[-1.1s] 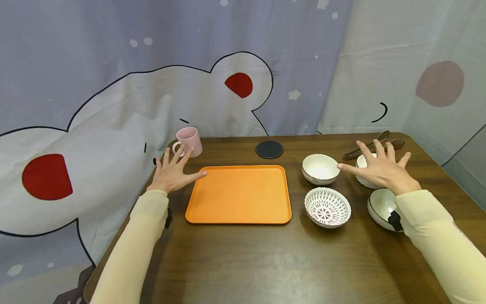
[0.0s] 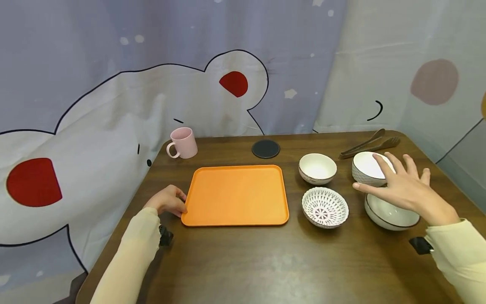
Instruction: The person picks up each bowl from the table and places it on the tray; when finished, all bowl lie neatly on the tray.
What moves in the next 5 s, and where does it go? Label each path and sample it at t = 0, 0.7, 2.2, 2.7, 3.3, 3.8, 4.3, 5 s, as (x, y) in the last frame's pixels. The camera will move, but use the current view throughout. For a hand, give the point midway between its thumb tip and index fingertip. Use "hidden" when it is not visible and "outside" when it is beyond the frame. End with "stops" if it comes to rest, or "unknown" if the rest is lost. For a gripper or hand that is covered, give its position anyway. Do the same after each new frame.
pale green bowl with dark rim: (391, 210) (391, 210) (387, 202) (380, 195) (359, 185) (343, 179) (327, 174) (301, 172)
right hand: (361, 167) (381, 194) (382, 201) (375, 193) (354, 183) (339, 178) (323, 173) (299, 170)

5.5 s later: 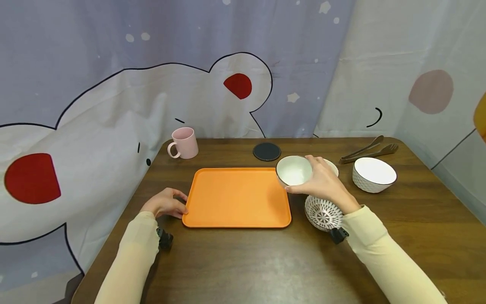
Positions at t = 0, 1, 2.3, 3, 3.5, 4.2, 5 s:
pale green bowl with dark rim: (295, 172) (268, 170) (243, 171) (230, 173) (220, 174) stops
right hand: (293, 171) (268, 170) (241, 170) (230, 170) (221, 171) (218, 164) (230, 157)

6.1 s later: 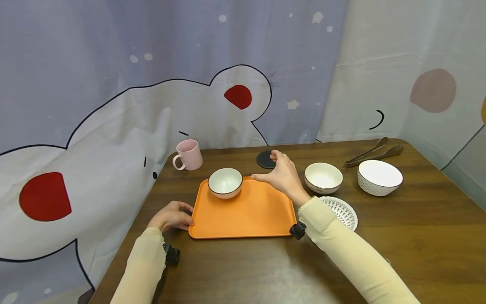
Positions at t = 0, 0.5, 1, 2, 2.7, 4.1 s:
right hand: (259, 163) (275, 163) (295, 158) (341, 157) (375, 168) (376, 176)

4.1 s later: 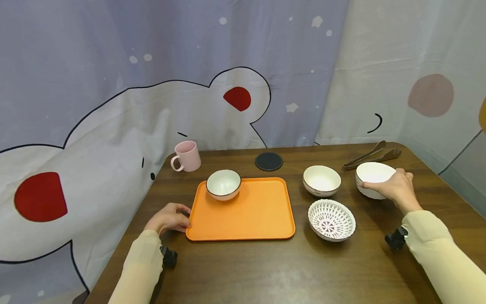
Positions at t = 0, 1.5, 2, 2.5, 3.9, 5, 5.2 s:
white textured bowl with dark rim: (377, 180) (353, 168) (340, 166) (324, 167) (292, 167) (269, 176) (268, 177)
right hand: (374, 179) (352, 167) (338, 166) (322, 166) (291, 166) (269, 174) (267, 175)

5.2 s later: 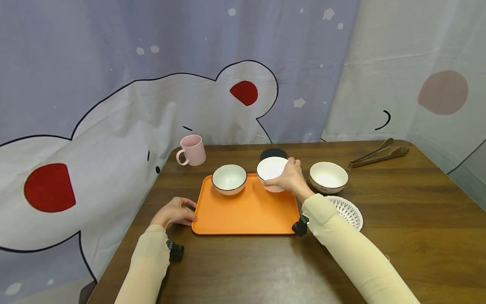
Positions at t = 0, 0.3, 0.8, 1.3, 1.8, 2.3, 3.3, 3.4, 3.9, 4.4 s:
right hand: (273, 171) (272, 173) (270, 175) (272, 170) (274, 172) (285, 178) (319, 196) (322, 199) (333, 214) (329, 216)

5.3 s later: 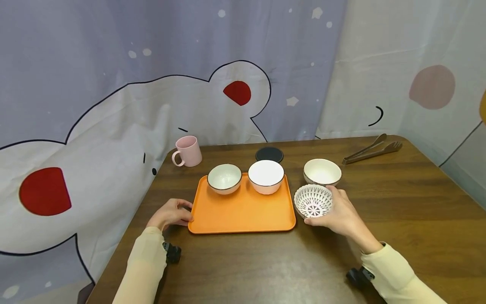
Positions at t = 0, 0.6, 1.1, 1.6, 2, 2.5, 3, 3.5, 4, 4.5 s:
black-and-white patterned bowl: (315, 203) (304, 202) (296, 202) (283, 202) (272, 201) (261, 201) (249, 202) (237, 205) (224, 210) (222, 211)
right hand: (311, 203) (301, 202) (292, 202) (281, 202) (270, 201) (259, 200) (248, 202) (236, 204) (224, 208) (221, 208)

